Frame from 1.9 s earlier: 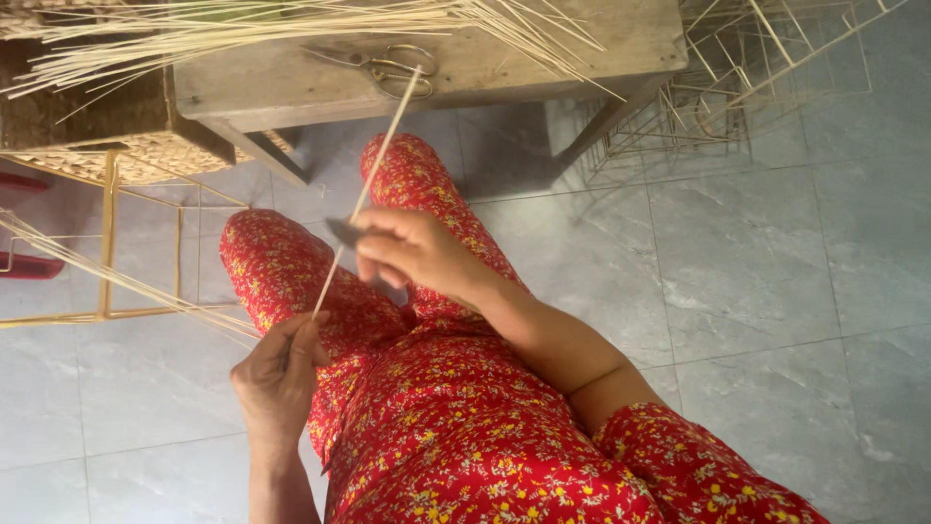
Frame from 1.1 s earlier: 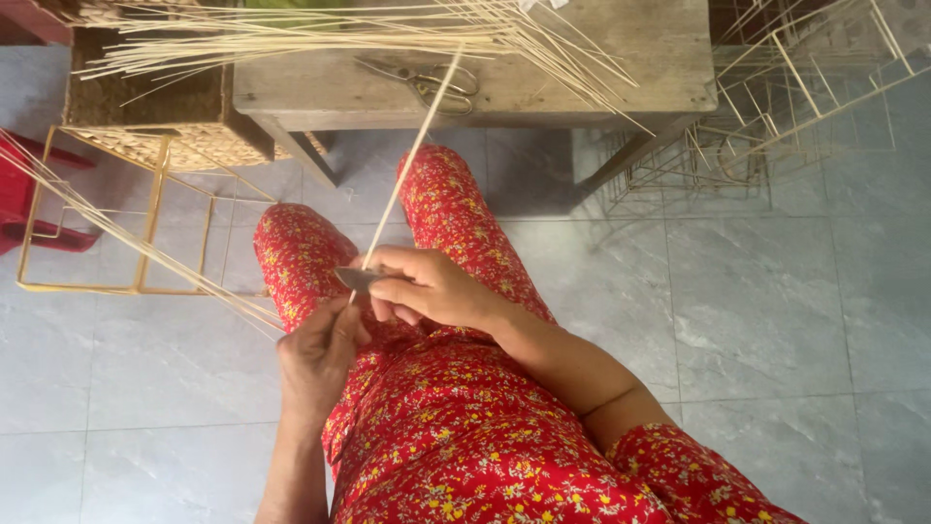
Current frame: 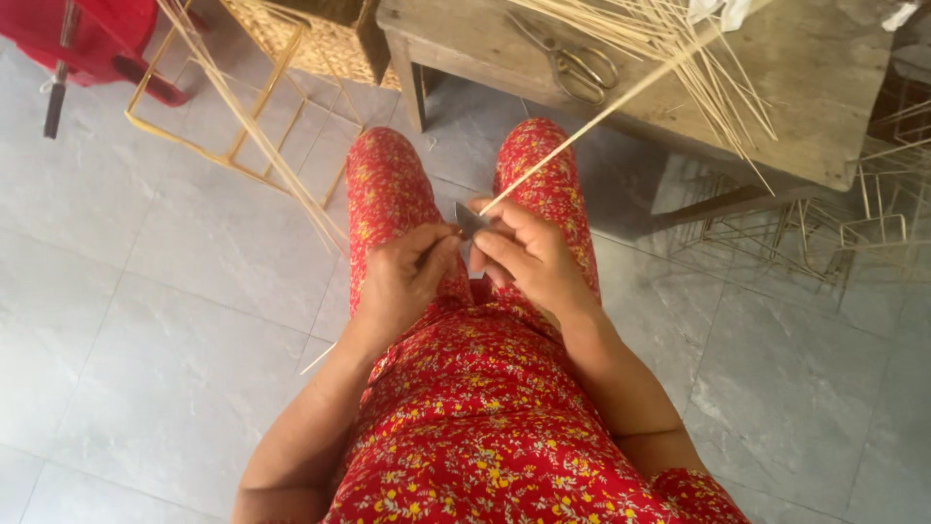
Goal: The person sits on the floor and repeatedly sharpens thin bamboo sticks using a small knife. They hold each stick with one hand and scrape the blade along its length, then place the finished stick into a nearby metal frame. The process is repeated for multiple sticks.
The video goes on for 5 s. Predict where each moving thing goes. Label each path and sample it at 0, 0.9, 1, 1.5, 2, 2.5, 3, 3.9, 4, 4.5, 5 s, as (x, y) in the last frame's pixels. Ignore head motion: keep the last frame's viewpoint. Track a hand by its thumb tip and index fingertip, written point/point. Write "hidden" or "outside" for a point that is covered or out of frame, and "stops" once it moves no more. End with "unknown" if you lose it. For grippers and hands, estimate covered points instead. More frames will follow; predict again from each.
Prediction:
small knife with wooden handle: (509, 259) (577, 238) (513, 262) (556, 231) (510, 297) (535, 243) (499, 266) (486, 270) (486, 270) (548, 236) (505, 247)
thin bamboo stick: (527, 175) (478, 204) (484, 206) (508, 172) (350, 133) (420, 192) (470, 196) (444, 199) (444, 199) (443, 221) (449, 217)
left hand: (451, 242)/(455, 235) (442, 238)/(450, 233) (457, 234)/(461, 219) (433, 242)/(442, 230) (408, 182)/(407, 170) (467, 257)/(476, 238) (436, 225)/(443, 212) (427, 223)/(437, 191) (426, 224)/(435, 189) (429, 235)/(437, 202) (437, 231)/(446, 205)
right hand: (487, 230)/(474, 200) (567, 186)/(562, 143) (497, 230)/(484, 194) (545, 177)/(534, 149) (493, 275)/(463, 246) (529, 192)/(515, 151) (481, 233)/(466, 186) (466, 256)/(475, 169) (465, 254)/(482, 163) (526, 190)/(526, 150) (491, 226)/(481, 172)

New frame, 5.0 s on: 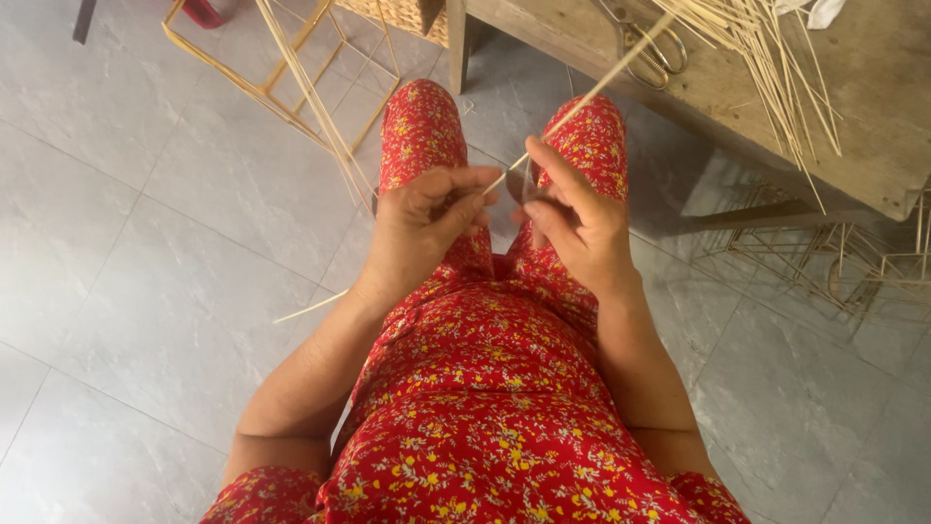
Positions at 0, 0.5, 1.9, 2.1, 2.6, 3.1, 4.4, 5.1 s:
small knife with wooden handle: (547, 226) (715, 198) (594, 236) (546, 234) (540, 249) (607, 211) (540, 242) (691, 204)
thin bamboo stick: (492, 186) (493, 172) (508, 178) (571, 162) (508, 172) (524, 186) (526, 171) (467, 191)
left hand: (478, 199)/(491, 173) (462, 198)/(478, 178) (485, 197)/(497, 184) (498, 211)/(506, 198) (475, 203)/(479, 191) (462, 226)/(466, 211) (468, 215)/(470, 202) (415, 222)/(419, 210)
right hand: (533, 201)/(536, 142) (776, 139)/(823, 90) (605, 176)/(610, 128) (532, 199)/(529, 168) (522, 213)/(518, 160) (609, 156)/(605, 139) (519, 201)/(508, 169) (734, 145)/(755, 108)

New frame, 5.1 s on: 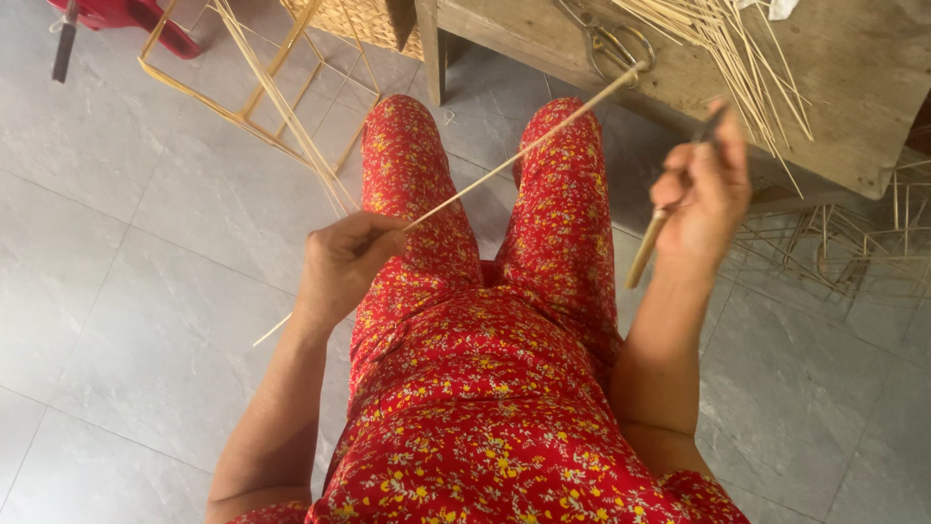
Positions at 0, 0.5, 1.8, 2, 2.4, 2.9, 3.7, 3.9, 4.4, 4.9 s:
small knife with wooden handle: (669, 201) (595, 213) (688, 184) (724, 192) (555, 227) (660, 191) (604, 203) (672, 184) (530, 235) (535, 230)
thin bamboo stick: (448, 202) (466, 208) (456, 204) (426, 194) (485, 193) (468, 204) (477, 205) (479, 187) (504, 163) (469, 207)
left hand: (399, 237)/(403, 224) (415, 239)/(419, 226) (392, 236)/(396, 225) (379, 228)/(384, 217) (427, 233)/(433, 222) (417, 238)/(425, 225) (423, 237)/(436, 229) (414, 222)/(428, 213) (437, 217)/(448, 208) (446, 220)/(463, 232)
right hand: (705, 141)/(723, 103) (597, 160)/(589, 141) (726, 127)/(771, 88) (785, 135)/(841, 97) (538, 183)/(526, 161) (693, 132)/(693, 113) (614, 142)/(605, 123) (707, 129)/(711, 97) (513, 200)/(499, 156) (517, 188)/(505, 167)

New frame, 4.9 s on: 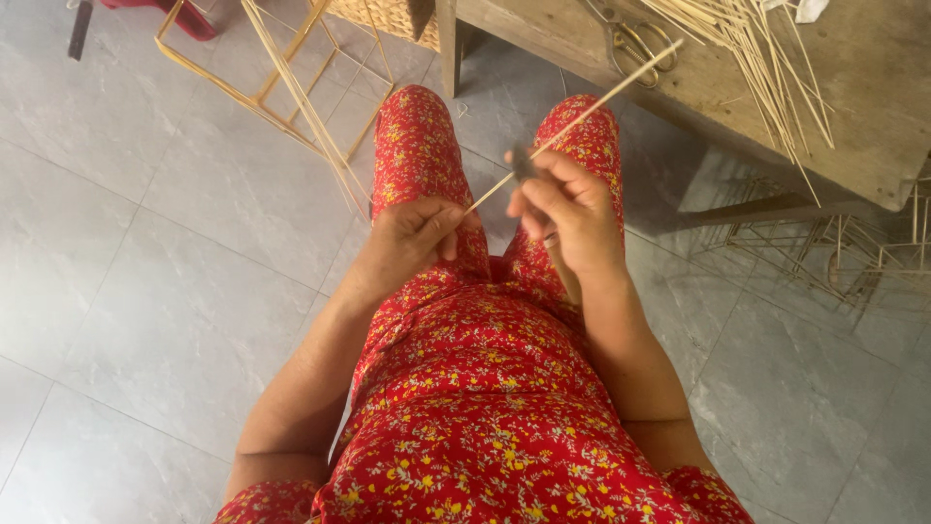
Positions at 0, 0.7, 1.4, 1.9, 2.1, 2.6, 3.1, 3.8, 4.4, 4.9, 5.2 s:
small knife with wooden handle: (545, 226) (553, 234) (596, 189) (576, 192) (572, 192) (566, 191) (562, 189) (550, 181) (539, 160) (541, 151) (542, 150)
thin bamboo stick: (480, 199) (454, 207) (281, 188) (247, 83) (264, 84) (276, 89) hidden hidden hidden hidden hidden
left hand: (455, 212)/(472, 225) (438, 220)/(444, 215) (252, 93)/(260, 72) outside outside (273, 31)/(234, 3) (252, 21)/(239, 2) outside outside outside unknown
right hand: (530, 182)/(518, 160) (543, 189)/(534, 149) (606, 136)/(600, 119) (581, 146)/(574, 130) (576, 148)/(569, 131) (571, 146)/(563, 132) (568, 145)/(560, 132) (553, 140)/(547, 125) (546, 126)/(533, 111) (545, 119)/(530, 102) (545, 115)/(530, 96)

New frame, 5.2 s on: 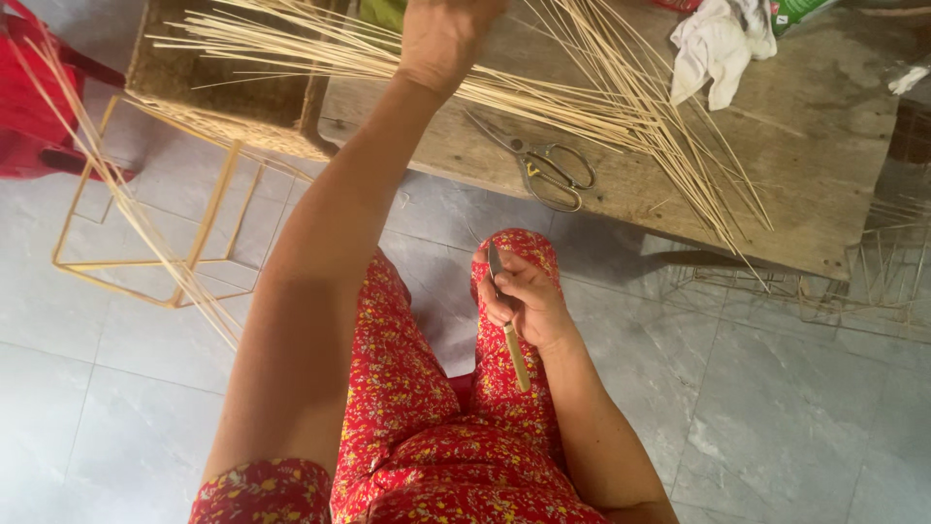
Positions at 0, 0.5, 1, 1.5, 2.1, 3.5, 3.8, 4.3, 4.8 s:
small knife with wooden handle: (506, 319) (513, 325) (547, 413) (525, 460) (620, 418) (560, 442) (652, 400) (528, 481) (646, 394)
thin bamboo stick: hidden (527, 102) (461, 375) (478, 401) (389, 432) (427, 444) (357, 434) (451, 436) (327, 454)
right hand: (501, 277)/(480, 257) (502, 279)/(488, 259) (534, 375)/(518, 317) (494, 408)/(475, 393) (639, 358)/(637, 312) (544, 388)/(522, 374) (680, 343)/(669, 316) (488, 439)/(464, 429) (672, 337)/(660, 303)

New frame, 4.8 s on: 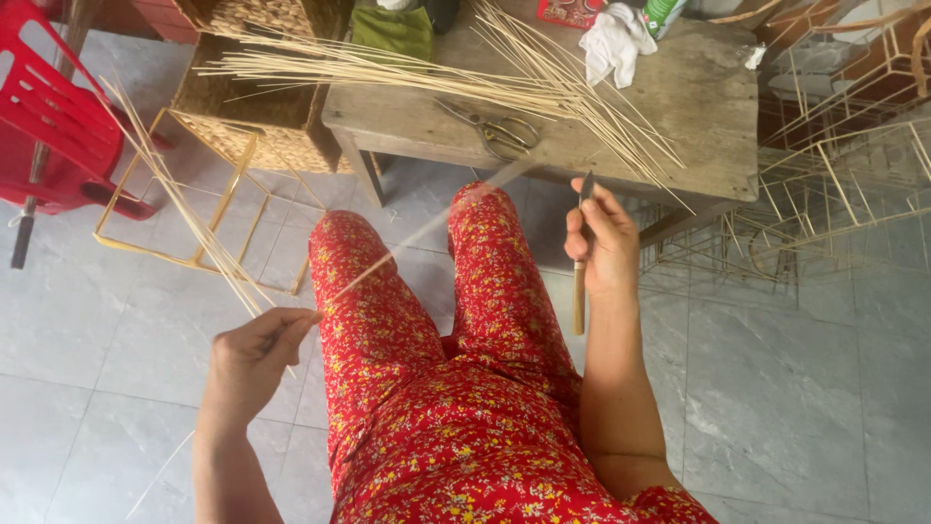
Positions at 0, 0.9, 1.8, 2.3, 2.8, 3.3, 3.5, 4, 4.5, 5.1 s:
small knife with wooden handle: (580, 255) (592, 257) (584, 262) (522, 305) (469, 326) (472, 313) (495, 295) (462, 327) (569, 263) (461, 319)
thin bamboo stick: (332, 300) (362, 314) (346, 321) outside (391, 236) (417, 258) (499, 214) (497, 201) (398, 289) (511, 207)
left hand: (310, 323)/(316, 313) (353, 321)/(357, 312) (346, 323)/(351, 318) outside/(15, 242) (334, 246)/(339, 244) (403, 268)/(415, 270) (418, 299)/(423, 292) (406, 294)/(412, 284) (336, 330)/(346, 318) (387, 306)/(396, 302)
right hand: (587, 197)/(577, 178) (604, 199)/(598, 182) (592, 206)/(583, 194) (507, 254)/(489, 233) (447, 294)/(432, 241) (452, 269)/(435, 242) (481, 247)/(468, 221) (435, 285)/(416, 267) (576, 203)/(571, 191) (435, 286)/(417, 267)

